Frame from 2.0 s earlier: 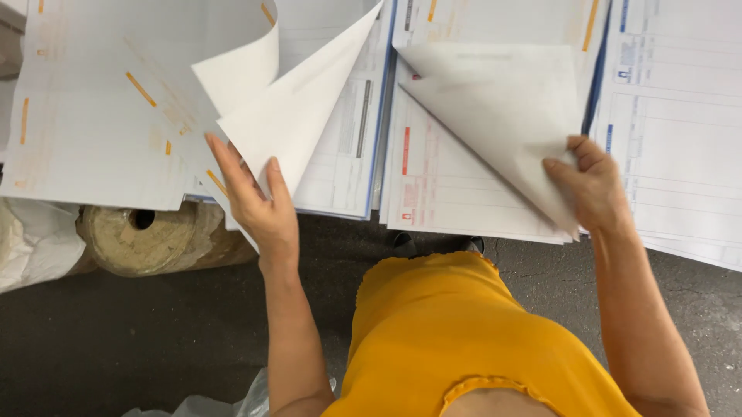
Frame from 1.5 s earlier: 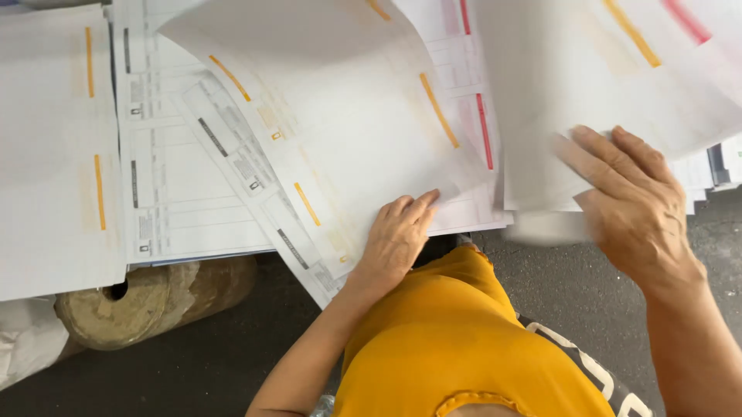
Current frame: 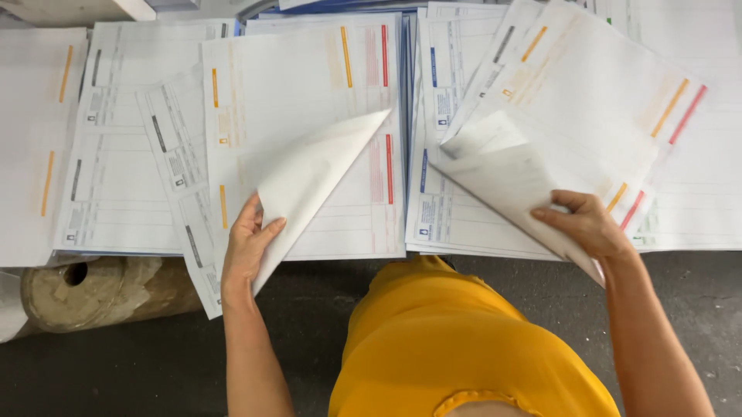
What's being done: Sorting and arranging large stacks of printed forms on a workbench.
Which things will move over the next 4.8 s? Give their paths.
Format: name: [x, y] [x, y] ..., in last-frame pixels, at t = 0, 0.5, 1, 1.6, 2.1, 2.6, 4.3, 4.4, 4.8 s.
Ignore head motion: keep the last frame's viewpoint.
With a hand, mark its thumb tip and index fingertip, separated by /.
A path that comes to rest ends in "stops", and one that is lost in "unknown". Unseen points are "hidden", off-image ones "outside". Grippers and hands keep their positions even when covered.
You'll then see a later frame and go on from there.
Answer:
set of printed forms with orange-marked top sheet: [290, 145] [229, 140] [322, 153] [388, 136] [406, 146] [428, 125] hidden hidden hidden
set of printed forms with orange-marked top sheet: [568, 133] [575, 151] [611, 164] [669, 119] [687, 136] [728, 143] [709, 140] outside [732, 142]
left hand: [284, 220]/[266, 194] [237, 233]/[224, 201] [376, 254]/[395, 246] [429, 241]/[425, 236] [442, 247]/[429, 244] [397, 208]/[389, 191] [537, 91]/[520, 53] [560, 70]/[551, 43] [528, 85]/[518, 57]
right hand: [535, 210]/[533, 203] [615, 178]/[604, 162] [584, 257]/[594, 256] [643, 235]/[641, 227] [683, 214]/[677, 205] [701, 227]/[690, 196] unknown

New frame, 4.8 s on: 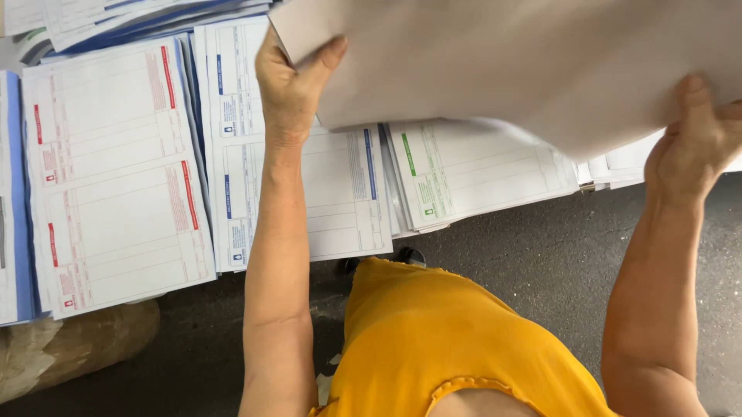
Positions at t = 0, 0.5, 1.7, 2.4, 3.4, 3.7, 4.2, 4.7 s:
set of printed forms with orange-marked top sheet: [516, 64] [552, 87] hidden hidden hidden hidden hidden hidden
set of printed forms with orange-marked top sheet: hidden hidden hidden outside outside outside [2, 242] outside
left hand: [338, 52]/[323, 28] [327, 164]/[315, 129] [325, 220]/[291, 188] outside [53, 308]/[45, 303] [13, 333]/[8, 330] outside outside
right hand: [681, 93]/[715, 68] [693, 69]/[721, 35] [504, 107]/[522, 104] [247, 232]/[242, 227] [34, 337]/outside [57, 317]/outside [68, 351]/[47, 334] [49, 328]/[52, 325]

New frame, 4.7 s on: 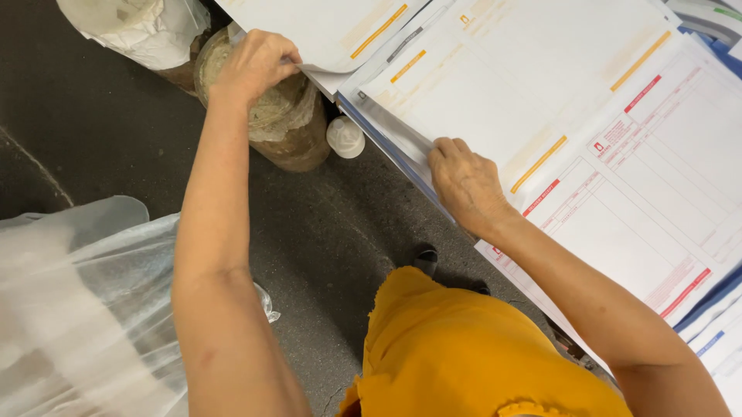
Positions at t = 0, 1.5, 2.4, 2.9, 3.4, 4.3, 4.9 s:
set of printed forms with orange-marked top sheet: [516, 81] [647, 236] [695, 230] [688, 230] outside outside outside
set of printed forms with orange-marked top sheet: [325, 23] [430, 41] [466, 53] [442, 45] [549, 67] [648, 197] [609, 205]
left hand: [294, 71]/[298, 66] [439, 168]/[453, 164] [437, 162]/[439, 157] [422, 146]/[419, 138] [495, 165]/[499, 165] [565, 303]/[581, 291] [560, 278]/[533, 282]
right hand: [442, 166]/[440, 164] [568, 311]/[580, 276] [607, 292]/[605, 294] [692, 298]/[731, 275] outside [698, 404]/[709, 412] outside

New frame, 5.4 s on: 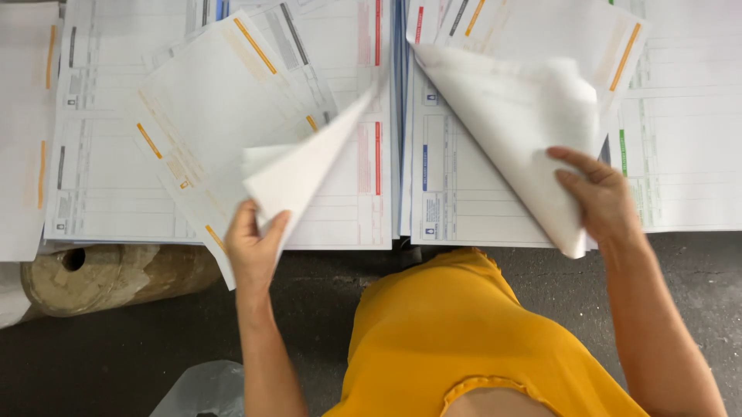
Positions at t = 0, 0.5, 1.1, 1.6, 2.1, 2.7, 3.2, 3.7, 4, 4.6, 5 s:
set of printed forms with orange-marked top sheet: [527, 98] [646, 133] [631, 122] [648, 109] outside [686, 121] outside outside outside outside outside
set of printed forms with orange-marked top sheet: [238, 139] [387, 126] [432, 124] [453, 123] [557, 136] [553, 203] hidden hidden hidden hidden hidden
left hand: [296, 220]/[288, 214] [442, 252]/[454, 232] [443, 229]/[432, 228] [446, 216]/[433, 214] [602, 247]/[614, 235] [612, 250]/[606, 248] [705, 152]/[705, 136] [560, 29]/outside [574, 28]/[572, 6] [485, 111]/[489, 75] [479, 132]/[483, 113]
right hand: [564, 175]/[557, 157] [664, 211]/[652, 220] [640, 244]/[633, 236] [694, 208]/[694, 196] outside [684, 206]/[652, 192] [727, 173]/[728, 122] unknown

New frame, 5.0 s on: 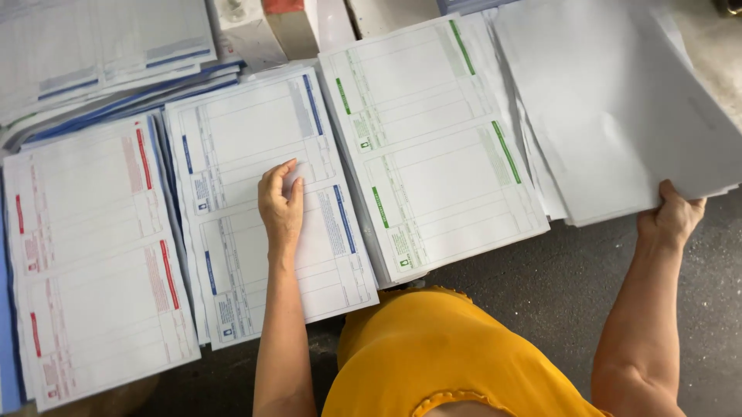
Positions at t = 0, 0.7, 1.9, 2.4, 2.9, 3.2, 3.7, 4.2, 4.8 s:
left hand: [298, 181]/[293, 164] [203, 216]/[180, 193] outside outside outside outside outside [41, 361]/[29, 352] outside
right hand: [665, 182]/[692, 170] [359, 183]/[346, 170] [239, 250]/[234, 239] [242, 251]/[240, 239] [240, 250]/[238, 238] [242, 248]/[239, 236] [215, 241]/[207, 233] [48, 355]/outside [40, 353]/outside

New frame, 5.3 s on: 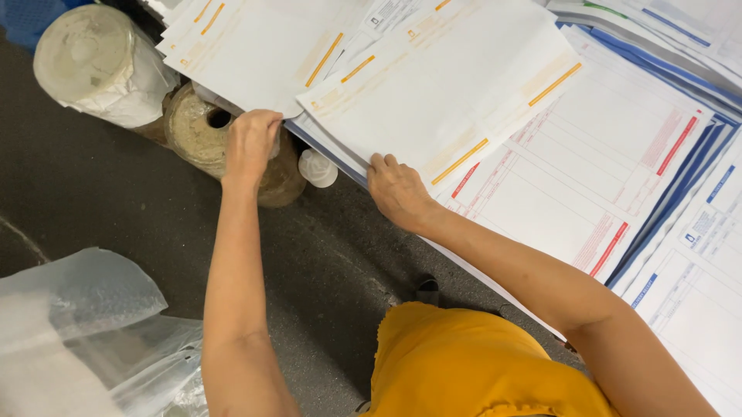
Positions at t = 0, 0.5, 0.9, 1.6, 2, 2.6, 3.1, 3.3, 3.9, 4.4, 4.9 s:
set of printed forms with orange-marked top sheet: [441, 81] [445, 86] [448, 79] [473, 57] [579, 134] [611, 195] [701, 210] outside outside outside outside
set of printed forms with orange-marked top sheet: [267, 46] [279, 41] [282, 34] [303, 21] [382, 63] [385, 82] [441, 128] [491, 155] [531, 148] [694, 261] outside
left hand: [277, 120]/[277, 114] [274, 126]/[270, 120] [258, 103]/[249, 107] [288, 82]/[305, 78] [386, 179]/[407, 172] [370, 166]/[367, 165] [472, 234]/[496, 230] [489, 287]/[522, 272] [474, 218]/[470, 200] [610, 302]/[668, 297] outside/[663, 412]
right hand: [382, 181]/[382, 175] [380, 176]/[380, 174] [379, 173]/[387, 170] [503, 124]/[490, 92] [526, 277]/[516, 247] [530, 294]/[535, 290] outside [736, 339]/[739, 311] [670, 396]/[672, 383] [704, 402]/[705, 407] outside

